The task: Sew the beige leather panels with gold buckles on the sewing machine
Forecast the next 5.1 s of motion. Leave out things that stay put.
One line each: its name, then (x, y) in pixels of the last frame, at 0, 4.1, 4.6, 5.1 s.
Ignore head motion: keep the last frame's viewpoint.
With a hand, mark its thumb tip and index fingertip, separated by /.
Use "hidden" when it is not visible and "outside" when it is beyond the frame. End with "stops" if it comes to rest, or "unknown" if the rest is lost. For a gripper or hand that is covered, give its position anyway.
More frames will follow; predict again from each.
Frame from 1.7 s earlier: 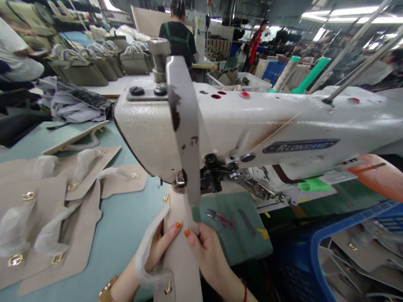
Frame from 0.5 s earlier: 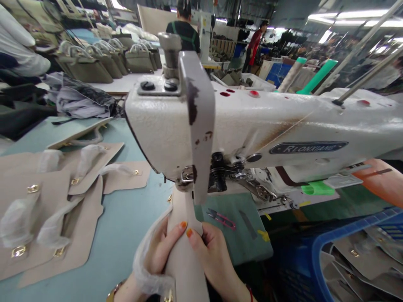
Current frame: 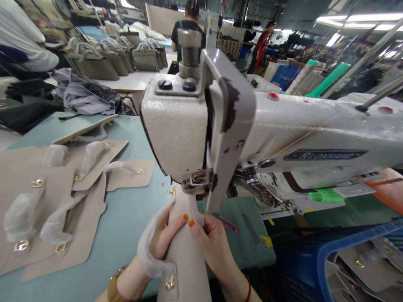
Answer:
beige leather panel with wrapped handle and gold buckles: (183, 239) hidden hidden (173, 205)
right hand: (190, 220)/(192, 234) (191, 204)/(181, 207) (190, 210)/(183, 212) (192, 206)/(185, 213)

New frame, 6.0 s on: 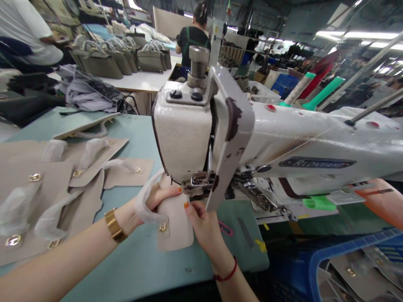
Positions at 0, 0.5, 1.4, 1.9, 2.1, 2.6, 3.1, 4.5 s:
beige leather panel with wrapped handle and gold buckles: (176, 206) (174, 203) (174, 199) (175, 203) (177, 207) (174, 203) (177, 205) (166, 197)
left hand: (181, 191)/(185, 187) (183, 185)/(188, 180) (183, 185)/(188, 180) (182, 187)/(186, 181) (183, 192)/(182, 182) (189, 196)/(183, 186) (188, 193)/(183, 185) (162, 181)/(161, 178)

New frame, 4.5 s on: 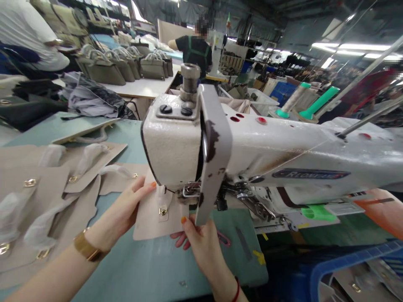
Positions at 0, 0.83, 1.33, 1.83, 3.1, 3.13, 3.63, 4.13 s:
beige leather panel with wrapped handle and gold buckles: (161, 206) (161, 201) (157, 194) (164, 197) (153, 192) (153, 192) hidden hidden
left hand: (158, 189)/(157, 185) (176, 216)/(177, 224) unknown
right hand: (183, 216)/(179, 231) (182, 220)/(175, 234) (182, 220)/(174, 232) (185, 202)/(171, 220) (178, 228)/(168, 236) (178, 229)/(168, 237) (179, 228)/(170, 237) (192, 223)/(185, 231)

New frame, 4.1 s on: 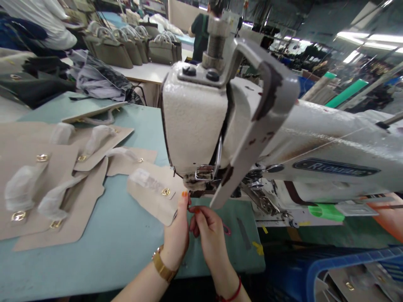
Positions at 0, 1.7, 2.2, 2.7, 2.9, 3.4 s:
beige leather panel with wrapped handle and gold buckles: hidden (139, 198) (143, 190) (145, 183) (156, 185) (148, 187)
right hand: (197, 209)/(190, 216) (191, 206)/(179, 222) (191, 195)/(180, 211) (189, 185)/(178, 201) (189, 186)/(176, 198) (182, 205)/(170, 219)

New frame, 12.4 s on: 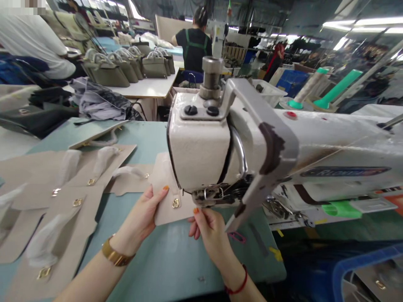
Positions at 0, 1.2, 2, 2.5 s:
beige leather panel with wrapped handle and gold buckles: (171, 189) (172, 189) (167, 186) (162, 185)
left hand: (172, 189)/(171, 185) (177, 202)/(176, 212) (176, 197)/(172, 205) (175, 201)/(173, 210)
right hand: (196, 207)/(189, 224) (192, 207)/(182, 226) (191, 200)/(176, 220) (190, 200)/(179, 221)

